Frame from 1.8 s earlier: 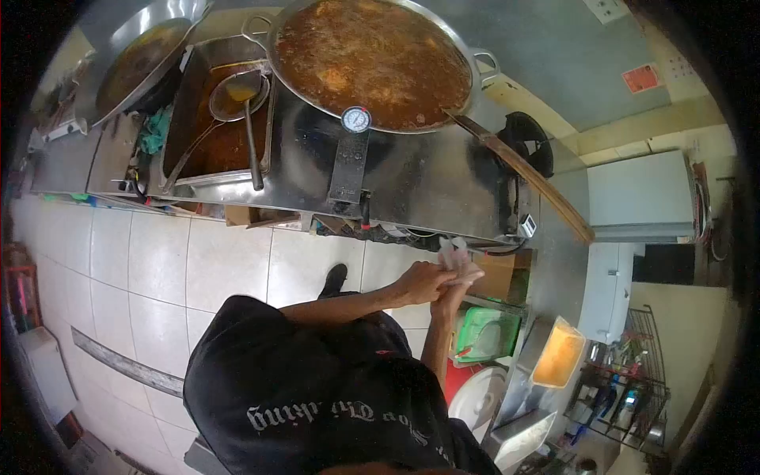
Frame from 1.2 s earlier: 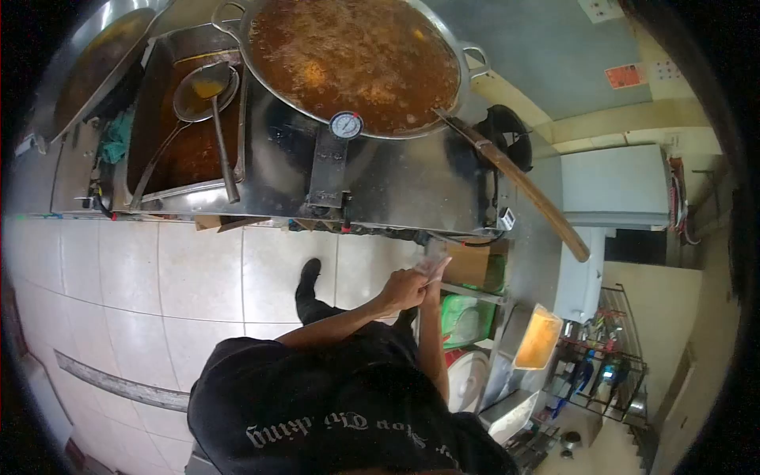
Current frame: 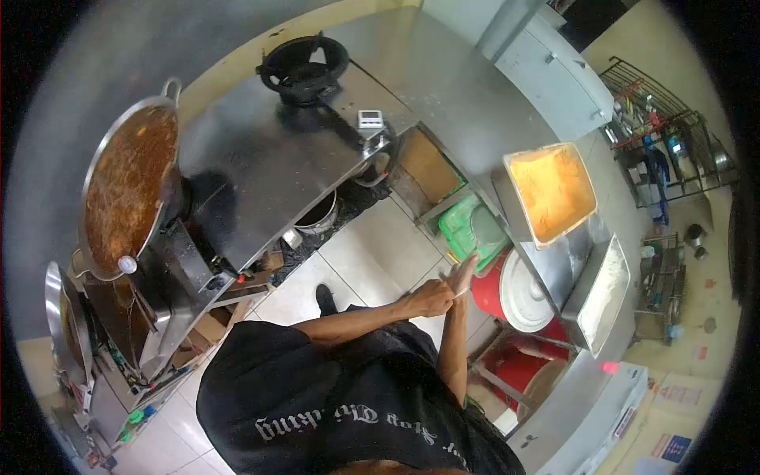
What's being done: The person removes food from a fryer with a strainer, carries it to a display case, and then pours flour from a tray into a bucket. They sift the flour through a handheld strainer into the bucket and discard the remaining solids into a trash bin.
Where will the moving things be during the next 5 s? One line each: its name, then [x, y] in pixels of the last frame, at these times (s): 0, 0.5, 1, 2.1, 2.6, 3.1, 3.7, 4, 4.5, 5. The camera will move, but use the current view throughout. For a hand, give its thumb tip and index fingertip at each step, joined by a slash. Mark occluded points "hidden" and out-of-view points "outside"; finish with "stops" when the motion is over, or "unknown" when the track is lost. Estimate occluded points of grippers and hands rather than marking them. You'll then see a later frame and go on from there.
wire strainer with wooden handle: [153, 176] [153, 176] [153, 176] [153, 176] [153, 176] [153, 176] [153, 176] [153, 176] [114, 214] [110, 203]
left hand: [449, 298]/[443, 297] [501, 274]/[491, 275] [505, 321]/[501, 316] [550, 370]/[551, 366] [567, 304]/[557, 299] [572, 306]/[563, 300] [449, 337]/[446, 330] [230, 207]/[159, 228] [166, 180]/[164, 164] [97, 326]/[60, 292]
right hand: [460, 261]/[471, 249] [520, 246]/[504, 228] [512, 331]/[511, 323] [545, 392]/[550, 398] [575, 359]/[584, 361] [571, 360]/[579, 361] [557, 369]/[578, 361] [487, 334]/[502, 324] [141, 227]/[139, 188] [95, 181]/[132, 133]

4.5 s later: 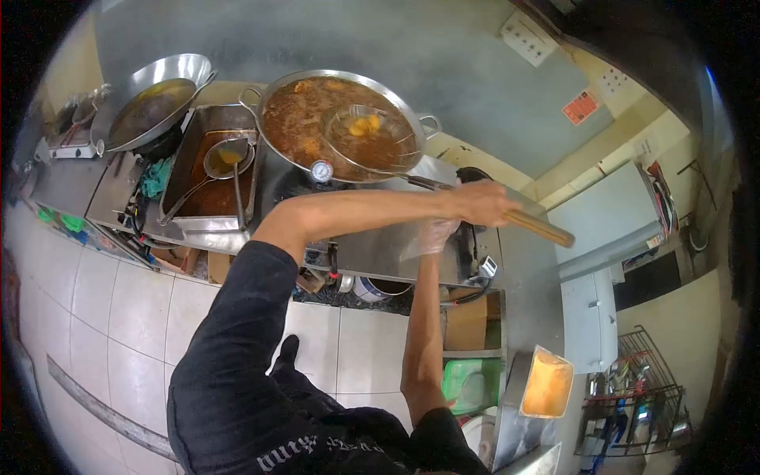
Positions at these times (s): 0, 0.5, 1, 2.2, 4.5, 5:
wire strainer with wooden handle: [380, 145] [376, 132] [363, 123] hidden outside outside
three golden fried pieces: [365, 125] [370, 131] [338, 128] hidden outside outside
left hand: [506, 217]/[509, 210] [505, 234]/[521, 198] [261, 298]/[259, 291] outside unknown
right hand: [425, 193]/[464, 185] [476, 154]/[493, 165] [490, 112]/[487, 113] [175, 224]/[180, 217] outside [252, 409]/[249, 401]

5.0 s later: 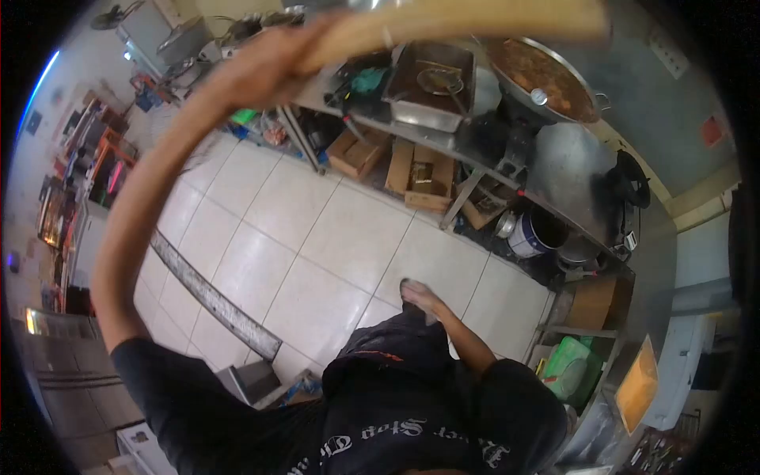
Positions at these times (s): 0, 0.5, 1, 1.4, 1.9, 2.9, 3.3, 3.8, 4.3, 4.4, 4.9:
wire strainer with wooden handle: outside outside outside outside outside [131, 264] [125, 192] [124, 155] [116, 134] [117, 126] [113, 110]
second wire strainer with wooden handle: [232, 77] [445, 68] [429, 80] [429, 80] hidden hidden hidden hidden hidden hidden hidden
gray plastic tub: outside outside outside outside outside [128, 264] [122, 191] [123, 154] [114, 134] [116, 126] [113, 110]
three golden fried pieces: outside outside outside outside outside [128, 272] [123, 197] [122, 159] [113, 138] [115, 129] [111, 113]
left hand: [311, 57]/[359, 7] [448, 109]/[469, 107] [377, 165]/[370, 152] [366, 380]/[368, 380] outside [105, 318]/[117, 302] [104, 226]/[116, 219] [110, 188]/[114, 189] [99, 158]/[107, 154] [102, 146]/[109, 143] [102, 129]/[107, 127]
right hand: [405, 291]/[403, 285] [462, 281]/[464, 277] [468, 222]/[465, 222] [361, 282]/[364, 286] [239, 427]/[244, 430] [147, 206]/[147, 211] [138, 157]/[140, 158] [132, 123]/[132, 127] [130, 110]/[130, 112] [130, 105]/[131, 107] [124, 91]/[124, 94]

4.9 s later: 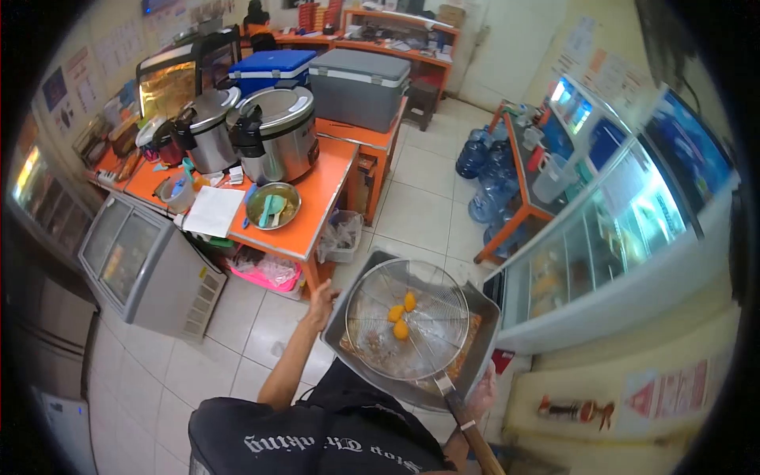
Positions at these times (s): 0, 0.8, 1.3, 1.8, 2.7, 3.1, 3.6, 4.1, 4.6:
wire strainer with wooden handle: [413, 332] [485, 131] [450, 79] [397, 59] [303, 56] [254, 62] [236, 67] [237, 55] [215, 57]
gray plastic tub: [412, 332] [480, 143] [448, 89] [395, 68] [302, 70] [252, 76] [236, 89] stops
three golden fried pieces: [401, 315] [478, 126] [443, 78] [390, 59] [300, 58] [250, 64] [232, 67] [236, 53] [215, 56]
left hand: [330, 278]/[349, 291] [441, 113]/[448, 124] [412, 79]/[418, 84] [366, 73]/[370, 75] [302, 78]/[301, 83] [242, 83]/[244, 87] [241, 85]/[239, 91] [261, 77]/[259, 82] [239, 79]/[237, 83]
right hand: [493, 377]/[487, 359] [520, 153]/[518, 153] [478, 86]/[477, 86] [419, 54]/[415, 55] [307, 49]/[303, 52] [263, 56]/[260, 59] [251, 56]/[250, 61] [262, 46]/[261, 50] [237, 54]/[236, 55]

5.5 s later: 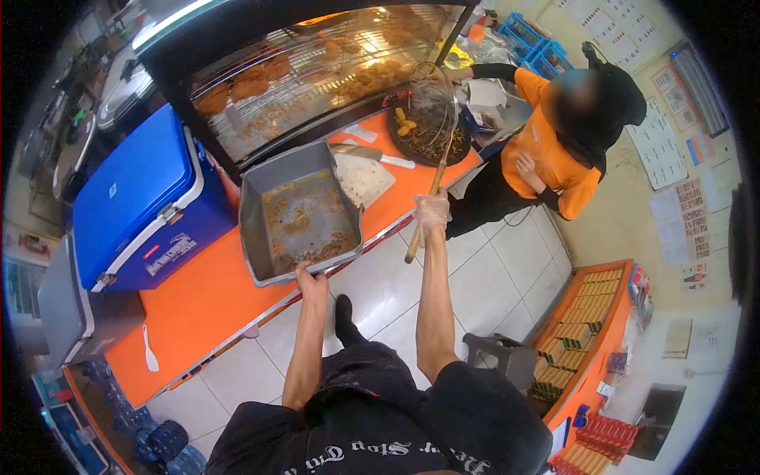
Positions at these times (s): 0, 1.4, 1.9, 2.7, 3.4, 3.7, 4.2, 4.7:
wire strainer with wooden handle: [435, 116] [132, 452] [107, 471] [33, 269] [42, 178] [51, 134] [69, 93] [88, 63]
gray plastic tub: [302, 216] outside [138, 474] [45, 271] [53, 183] [60, 142] [74, 99] [91, 73]
left hand: [307, 260]/[305, 258] outside outside [48, 291]/[50, 292] [52, 199]/[53, 200] [58, 156]/[60, 157] [71, 110]/[71, 112] [86, 84]/[87, 85]
right hand: [419, 192]/[429, 188] [180, 467]/[181, 454] [100, 447]/[105, 446] [37, 295]/[41, 298] [34, 196]/[38, 200] [44, 145]/[47, 148] [65, 96]/[65, 99] [85, 63]/[86, 67]

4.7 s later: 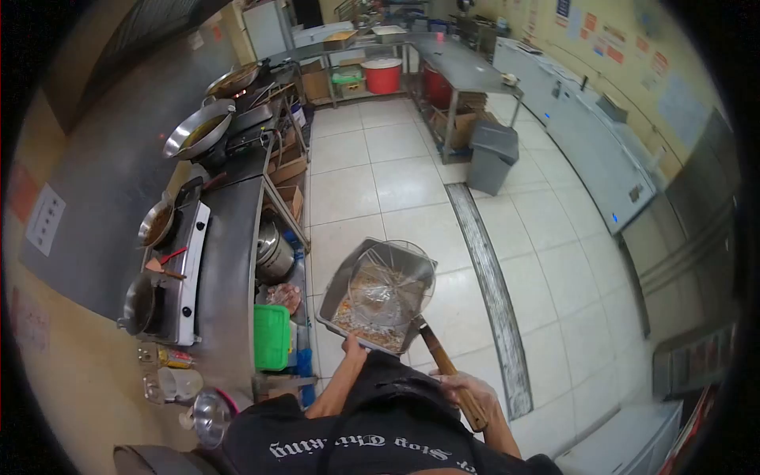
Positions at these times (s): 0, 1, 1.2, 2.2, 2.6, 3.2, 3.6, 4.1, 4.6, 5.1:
wire strainer with wooden handle: [393, 285] [364, 90] [345, 74] [285, 62] [280, 66] [280, 66] hidden hidden hidden hidden
gray plastic tub: [378, 297] [358, 97] [342, 84] [281, 68] [279, 64] [279, 64] hidden hidden hidden hidden
left hand: [357, 329]/[355, 328] [353, 117]/[351, 119] [342, 101]/[339, 104] [294, 73]/[293, 76] [299, 72]/[296, 75] [340, 65]/[340, 67] [380, 39]/[380, 40] [380, 36]/[381, 40] [376, 47]/[380, 51] [367, 69]/[369, 74]
right hand: [446, 377]/[435, 375] [391, 93]/[389, 99] [379, 72]/[378, 77] [311, 44]/[311, 49] [315, 43]/[311, 49] [362, 45]/[361, 47] [387, 41]/[390, 46] [408, 38]/[409, 40] [405, 66]/[404, 69] [398, 78]/[401, 78]

